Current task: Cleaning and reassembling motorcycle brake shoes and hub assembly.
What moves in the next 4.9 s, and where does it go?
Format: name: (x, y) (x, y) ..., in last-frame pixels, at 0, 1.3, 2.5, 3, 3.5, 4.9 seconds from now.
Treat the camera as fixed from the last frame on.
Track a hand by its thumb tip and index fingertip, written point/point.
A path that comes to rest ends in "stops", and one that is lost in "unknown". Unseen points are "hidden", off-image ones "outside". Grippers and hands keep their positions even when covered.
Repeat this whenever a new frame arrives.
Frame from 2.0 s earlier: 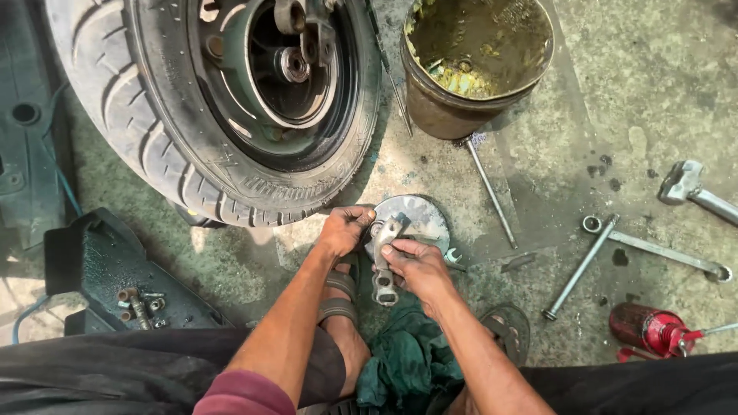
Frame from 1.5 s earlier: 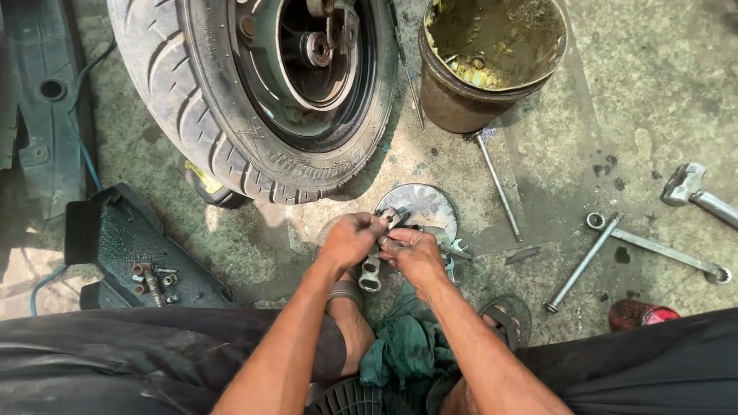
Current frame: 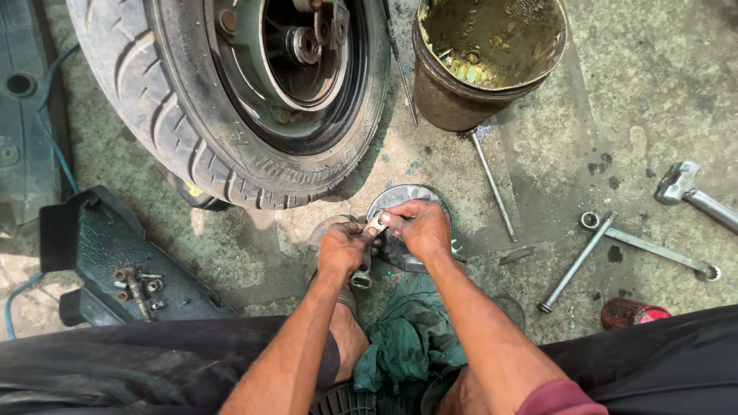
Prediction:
round metal brake backing plate: (408, 221) (408, 221) (408, 221) (408, 221) (408, 221) (441, 217)
metal brake lever arm: (368, 248) (386, 248) (392, 227) (391, 232) (389, 243) (389, 244)
long steel axle bolt: (578, 262) (584, 264) (419, 196) (419, 207) (412, 207) (457, 198)
left hand: (376, 230)/(374, 232) (394, 227)/(379, 230) (396, 228)/(377, 234) (395, 222)/(370, 228) (395, 229)/(368, 225) (396, 255)/(398, 238)
right hand: (386, 215)/(390, 211) (565, 261)/(576, 281) (429, 224)/(421, 236) (428, 232)/(425, 251) (424, 235)/(423, 251) (448, 218)/(443, 238)

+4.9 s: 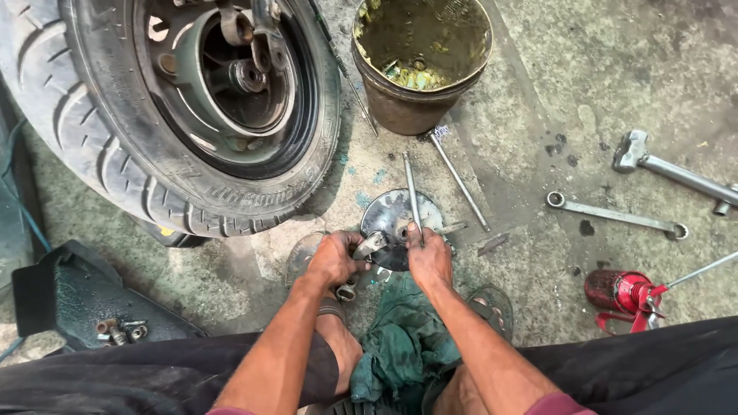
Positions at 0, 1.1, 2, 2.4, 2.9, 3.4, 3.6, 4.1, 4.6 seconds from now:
round metal brake backing plate: (400, 226) (385, 233) (369, 234) (366, 232) (356, 230) (353, 233) (354, 236) (354, 237) (366, 246)
metal brake lever arm: (360, 259) (355, 245) (349, 237) (349, 239) (327, 242) (329, 249) (331, 240) (337, 234) (348, 232)
long steel axle bolt: (413, 205) (433, 207) (405, 216) (401, 213) (380, 198) (372, 199) (362, 218) (369, 212) (452, 211)
left hand: (368, 270)/(369, 252) (363, 205)/(347, 203) (331, 204)/(323, 204) (329, 204)/(327, 208) (318, 207)/(314, 214) (331, 213)/(320, 212) (336, 217)/(326, 208) (335, 213)/(327, 205) (349, 221)/(333, 218)
right hand: (412, 225)/(412, 245) (415, 232)/(414, 234) (397, 237)/(398, 243) (397, 235)/(397, 243) (390, 231)/(388, 233) (380, 241)/(383, 205) (371, 250)/(372, 218) (376, 246)/(380, 213) (449, 233)/(456, 220)

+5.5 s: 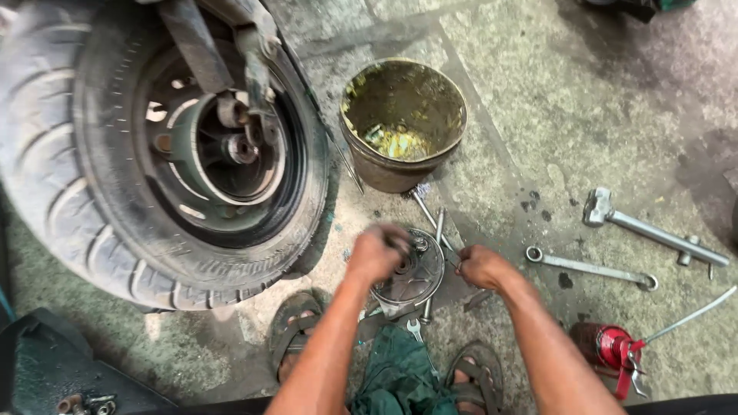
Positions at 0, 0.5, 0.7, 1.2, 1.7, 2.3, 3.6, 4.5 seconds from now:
round metal brake backing plate: (409, 271) (385, 275) (368, 280) (353, 277) (356, 283) (353, 294) (329, 286) (325, 283)
metal brake lever arm: (392, 263) (422, 253) (391, 240) (389, 235) (386, 230) (382, 246) (325, 250) (326, 248)
left hand: (400, 253)/(404, 235) (379, 258)/(388, 223) (350, 254)/(346, 242) (330, 234)/(332, 225) (311, 251)/(313, 248) (275, 324)/(277, 264) (340, 299)/(311, 282) (335, 300)/(310, 283)
right hand: (458, 272)/(457, 276) (405, 274)/(430, 245) (386, 257)/(395, 227) (372, 252)/(381, 237) (404, 236)/(408, 214) (395, 240)/(408, 241) (348, 225)/(346, 218) (341, 285)/(334, 261)

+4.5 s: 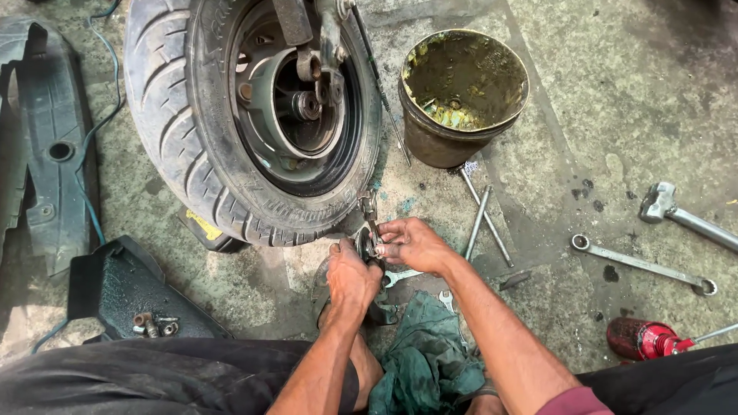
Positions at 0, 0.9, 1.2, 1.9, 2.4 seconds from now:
round metal brake backing plate: (366, 248) (380, 250) (405, 252) (425, 270) (377, 284)
metal brake lever arm: (370, 217) (388, 218) (438, 245) (461, 225) hidden
green cloth rag: (424, 357) (424, 357) (424, 357) (432, 362) (518, 244)
left hand: (372, 265)/(351, 247) (389, 269)/(366, 245) (419, 274)/(386, 234) (407, 261)/(393, 242) (427, 198)/(430, 194)
right hand: (380, 253)/(375, 231) (406, 248)/(389, 215) (453, 243)/(428, 238) (433, 375)/(451, 348) (525, 231)/(517, 218)

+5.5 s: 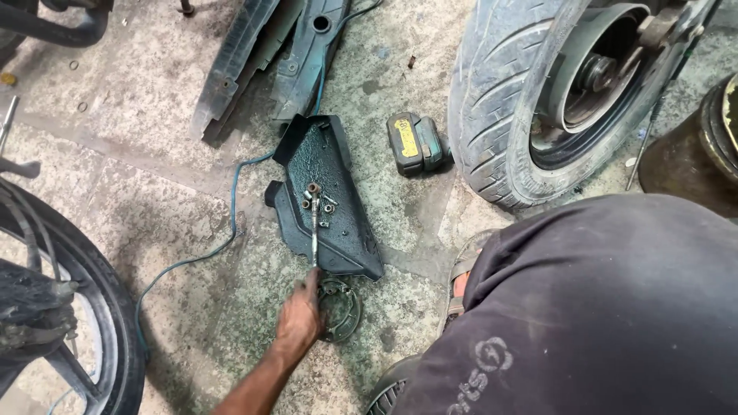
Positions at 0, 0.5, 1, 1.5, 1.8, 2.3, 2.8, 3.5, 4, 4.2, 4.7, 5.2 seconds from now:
pair of brake shoes with springs: (334, 309) (324, 343) (333, 298) outside (691, 393) (654, 386) (667, 399) (635, 410) (598, 409) (587, 410) (582, 407) (602, 407)
left hand: (299, 311)/(311, 270) (311, 350)/(305, 349) (328, 340)/(310, 284) outside/(656, 375) outside/(673, 341) (682, 382)/(628, 326) (682, 373)/(641, 332) outside/(701, 357) outside/(705, 379) outside/(717, 380) outside/(689, 365) outside/(722, 360)

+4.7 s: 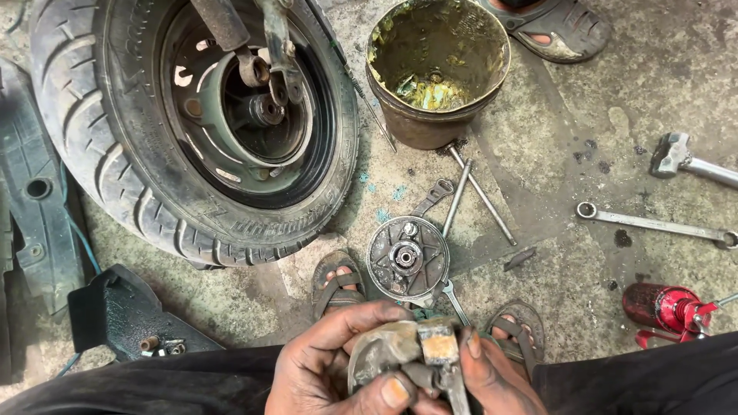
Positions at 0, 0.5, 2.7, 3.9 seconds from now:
pair of brake shoes with springs: (409, 367) (409, 365) (570, 396) (430, 384)
left hand: (392, 377)/(400, 318) (409, 365)/(404, 306) outside/(520, 339) (413, 374)/(393, 326)
right hand: (472, 354)/(433, 343) (491, 338)/(454, 321) outside/(518, 353) (445, 394)/(435, 343)

